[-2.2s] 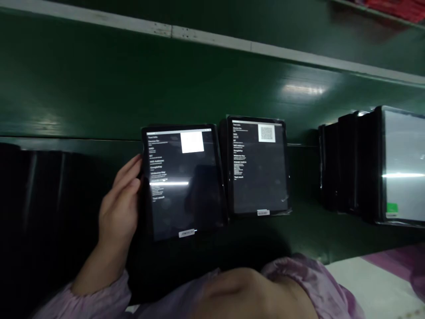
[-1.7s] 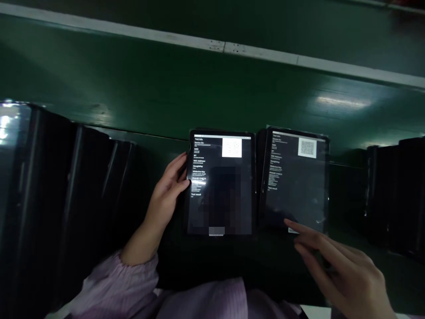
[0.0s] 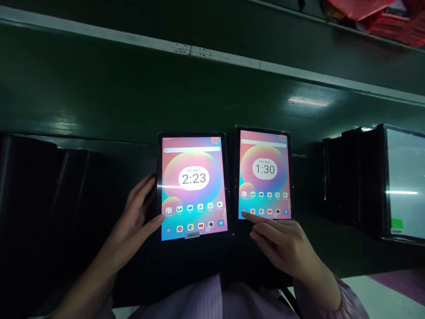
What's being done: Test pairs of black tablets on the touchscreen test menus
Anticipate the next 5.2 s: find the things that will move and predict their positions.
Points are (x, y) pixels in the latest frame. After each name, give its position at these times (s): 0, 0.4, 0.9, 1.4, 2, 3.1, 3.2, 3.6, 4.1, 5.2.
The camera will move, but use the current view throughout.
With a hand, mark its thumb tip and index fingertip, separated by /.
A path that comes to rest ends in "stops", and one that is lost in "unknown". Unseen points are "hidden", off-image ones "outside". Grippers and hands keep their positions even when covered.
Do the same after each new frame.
left hand: (164, 208)/(153, 176) (167, 218)/(154, 181) (168, 222)/(151, 183) (165, 221)/(151, 182) (160, 219)/(150, 183) (219, 183)/(185, 140) (219, 183)/(185, 140) (211, 178)/(168, 134) (150, 165)/(126, 143) (148, 158)/(145, 146)
right hand: (255, 225)/(253, 238) (259, 224)/(255, 240) (263, 229)/(257, 239) (286, 207)/(273, 202) (299, 188)/(286, 184) (297, 191)/(283, 186) (297, 191)/(283, 186) (305, 185)/(289, 185) (290, 173)/(275, 170) (276, 179)/(260, 176)

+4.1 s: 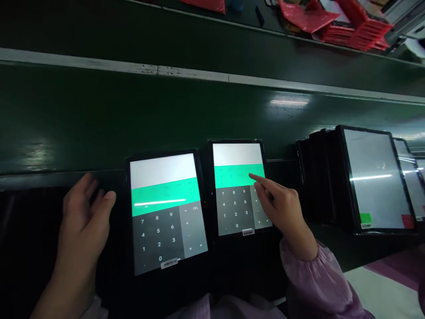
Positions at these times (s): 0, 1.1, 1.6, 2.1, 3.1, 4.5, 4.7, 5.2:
black tablet with barcode sticker: (167, 212) (167, 212) (167, 212) (154, 213) stops
left hand: (117, 192)/(89, 170) (113, 185)/(110, 172) (114, 184)/(117, 173) (130, 197)/(131, 180) (144, 209)/(136, 181) (139, 208)/(133, 182) stops
right hand: (261, 181)/(250, 178) (247, 189)/(235, 186) (264, 178)/(254, 190) (181, 201)/(180, 197) (153, 230)/(157, 239) (155, 232)/(159, 241) (163, 219)/(161, 221) (183, 199)/(180, 201)

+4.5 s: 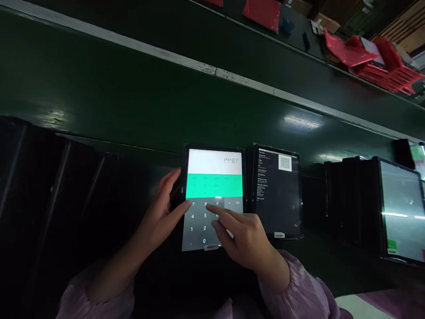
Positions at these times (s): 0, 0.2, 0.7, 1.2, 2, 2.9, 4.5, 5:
black tablet with barcode sticker: (213, 199) (213, 200) (214, 200) (213, 201) (212, 198) (214, 198) (342, 189) (354, 205)
left hand: (188, 194)/(180, 169) (189, 194)/(181, 169) (188, 195)/(180, 170) (180, 185)/(180, 173) (201, 182)/(182, 152) (196, 155)/(193, 140) (365, 219)/(309, 188) unknown
right hand: (213, 218)/(207, 227) (222, 208)/(211, 210) (237, 194)/(226, 195) (267, 195)/(253, 190) (306, 192)/(290, 196) (302, 183)/(288, 184) unknown

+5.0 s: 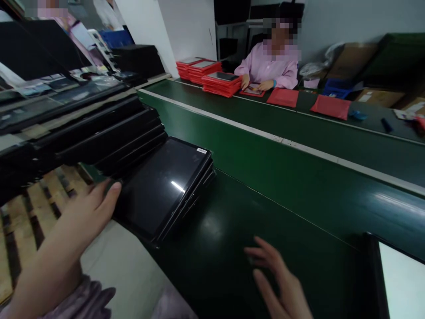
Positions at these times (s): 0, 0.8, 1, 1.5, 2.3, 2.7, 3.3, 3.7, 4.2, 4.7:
black tablet with barcode sticker: hidden (201, 215) (227, 227) (233, 228) (236, 225) (241, 225) (243, 221) (244, 218) (249, 214) (245, 215)
black tablet with corner sticker: (161, 186) (234, 222) (261, 237) (304, 267) (303, 266) (304, 267) (300, 266) (304, 262) (312, 252) (313, 246)
left hand: (126, 181)/(128, 186) (182, 222)/(192, 205) (229, 225)/(230, 218) (221, 216)/(218, 213) (270, 196)/(264, 183) (273, 197)/(269, 190) unknown
right hand: (243, 265)/(237, 240) (251, 236)/(242, 232) (276, 259)/(266, 251) (330, 282)/(317, 272) (337, 244)/(358, 229) (338, 244)/(361, 233) (348, 261)/(363, 249) (356, 267)/(355, 253) (346, 258)/(354, 244) (337, 256)/(331, 260)

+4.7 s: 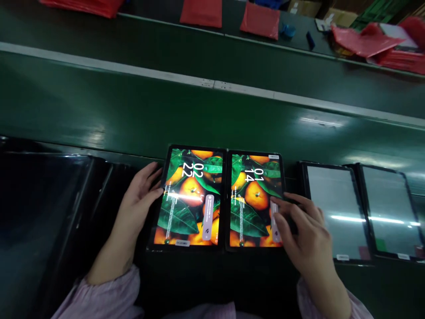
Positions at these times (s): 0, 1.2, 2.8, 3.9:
left hand: (167, 184)/(156, 163) (167, 189)/(160, 171) (170, 236)/(156, 189) (162, 229)/(143, 188)
right hand: (272, 212)/(269, 213) (263, 243)/(270, 261) (279, 248)/(280, 266) (254, 260)/(262, 282)

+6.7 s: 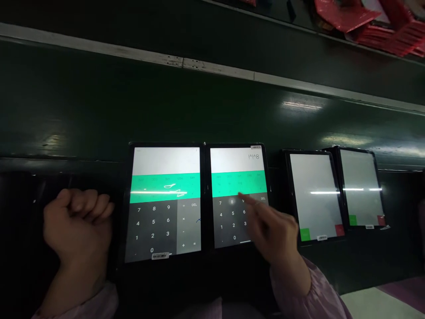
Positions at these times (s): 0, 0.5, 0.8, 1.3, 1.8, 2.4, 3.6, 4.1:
right hand: (250, 204)/(235, 208) (266, 192)/(254, 185) (260, 193)/(249, 185) (170, 202)/(177, 210) (176, 195)/(178, 201) (178, 199)/(173, 189) (238, 179)/(229, 173) (253, 182)/(239, 179)

